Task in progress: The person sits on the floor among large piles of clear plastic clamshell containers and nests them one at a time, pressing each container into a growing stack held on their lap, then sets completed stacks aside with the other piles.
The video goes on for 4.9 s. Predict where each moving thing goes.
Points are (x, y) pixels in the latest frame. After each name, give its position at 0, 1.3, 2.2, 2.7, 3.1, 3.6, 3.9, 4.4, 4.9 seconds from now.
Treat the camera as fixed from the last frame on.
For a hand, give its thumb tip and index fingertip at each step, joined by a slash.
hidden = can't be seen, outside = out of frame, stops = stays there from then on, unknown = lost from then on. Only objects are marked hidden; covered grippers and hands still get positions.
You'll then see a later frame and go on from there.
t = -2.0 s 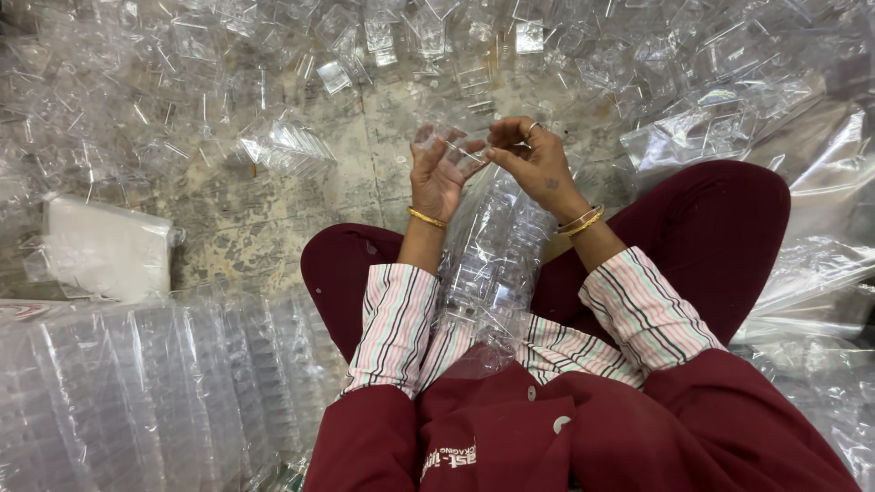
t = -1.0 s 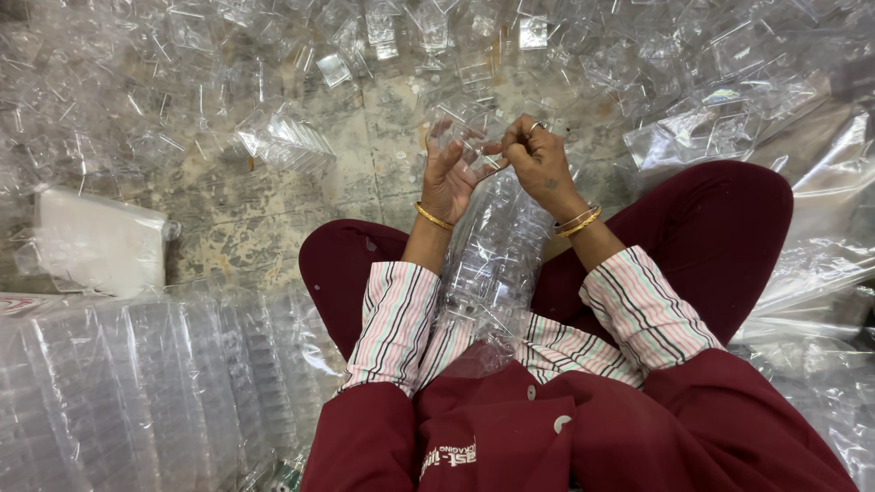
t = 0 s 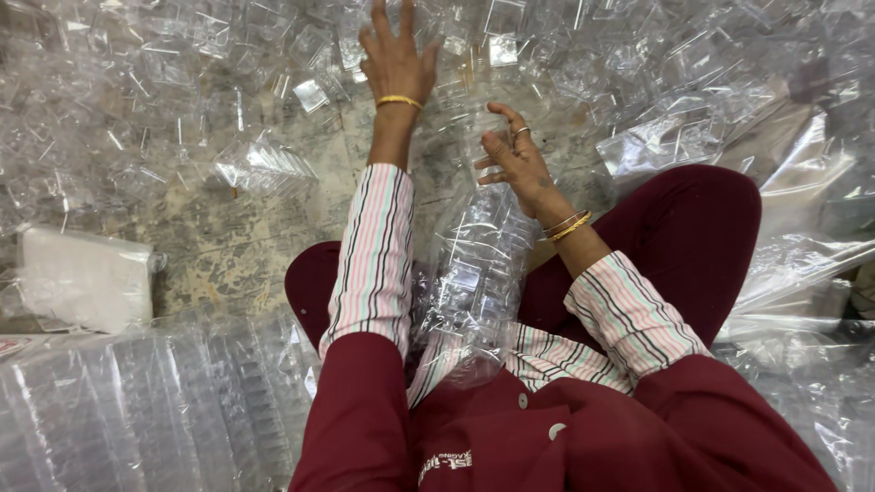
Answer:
short stack of clear containers: (489, 148) (458, 167) (495, 124) (470, 135) (445, 181) (460, 143) (480, 125) (498, 108) (483, 120)
small clear plastic container: hidden hidden (429, 118) (347, 139) (401, 169) (446, 117) hidden hidden hidden
left hand: (434, 45)/outside (459, 196)/(478, 185) (422, 153)/(429, 129) (335, 133)/(337, 119) (380, 147)/(393, 149) (444, 140)/(426, 106) (508, 184)/(458, 134) (349, 141)/(275, 164) (286, 132)/(235, 165)
right hand: (488, 137)/(493, 106) (463, 185)/(460, 132) (527, 121)/(509, 93) (472, 161)/(485, 101) (464, 203)/(449, 152) (490, 147)/(476, 108) (524, 119)/(500, 81) (530, 121)/(514, 78) (509, 128)/(505, 77)

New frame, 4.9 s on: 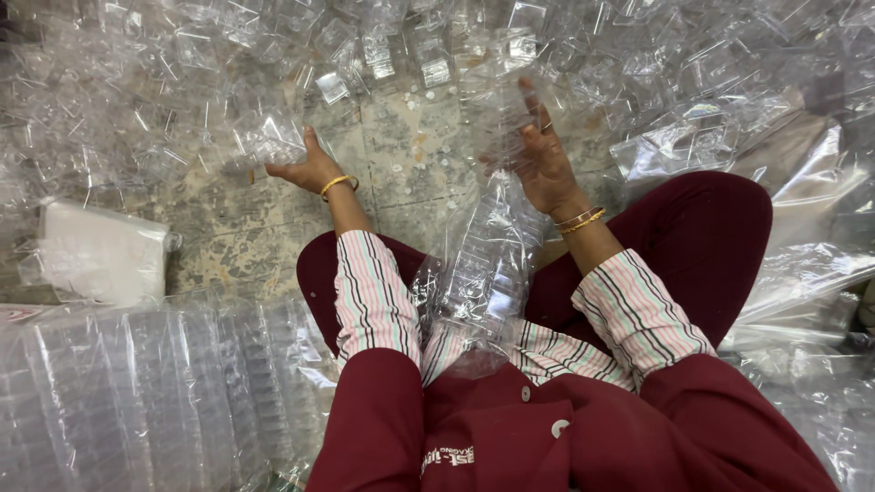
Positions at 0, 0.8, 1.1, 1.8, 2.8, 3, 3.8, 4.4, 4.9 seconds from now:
clear plastic bag of stacked containers: (485, 265) (485, 265) (485, 265) (485, 265) (476, 259) (446, 300) (427, 227) (398, 255) (401, 259)
short stack of clear containers: (500, 120) (440, 190) (418, 213) (492, 155) (336, 378) (380, 366) (354, 323) (354, 307) hidden
ribbed stack of clear containers: (278, 142) (263, 180) (305, 203) (398, 281) (339, 393) (369, 387) (354, 404) (336, 389) hidden
left hand: (304, 122)/(252, 152) (286, 206)/(286, 138) (344, 252)/(265, 166) (411, 321)/(361, 269) (351, 357)/(346, 326) (373, 372)/(358, 334) (354, 427)/(349, 389) (312, 401)/(330, 375) (359, 340)/(335, 315)
right hand: (526, 129)/(525, 80) (460, 215)/(448, 163) (452, 238)/(443, 191) (461, 276)/(398, 309) (466, 247)/(437, 246) (457, 267)/(396, 267) (340, 302)/(354, 298) (348, 367)/(310, 359) (334, 403)/(277, 405)

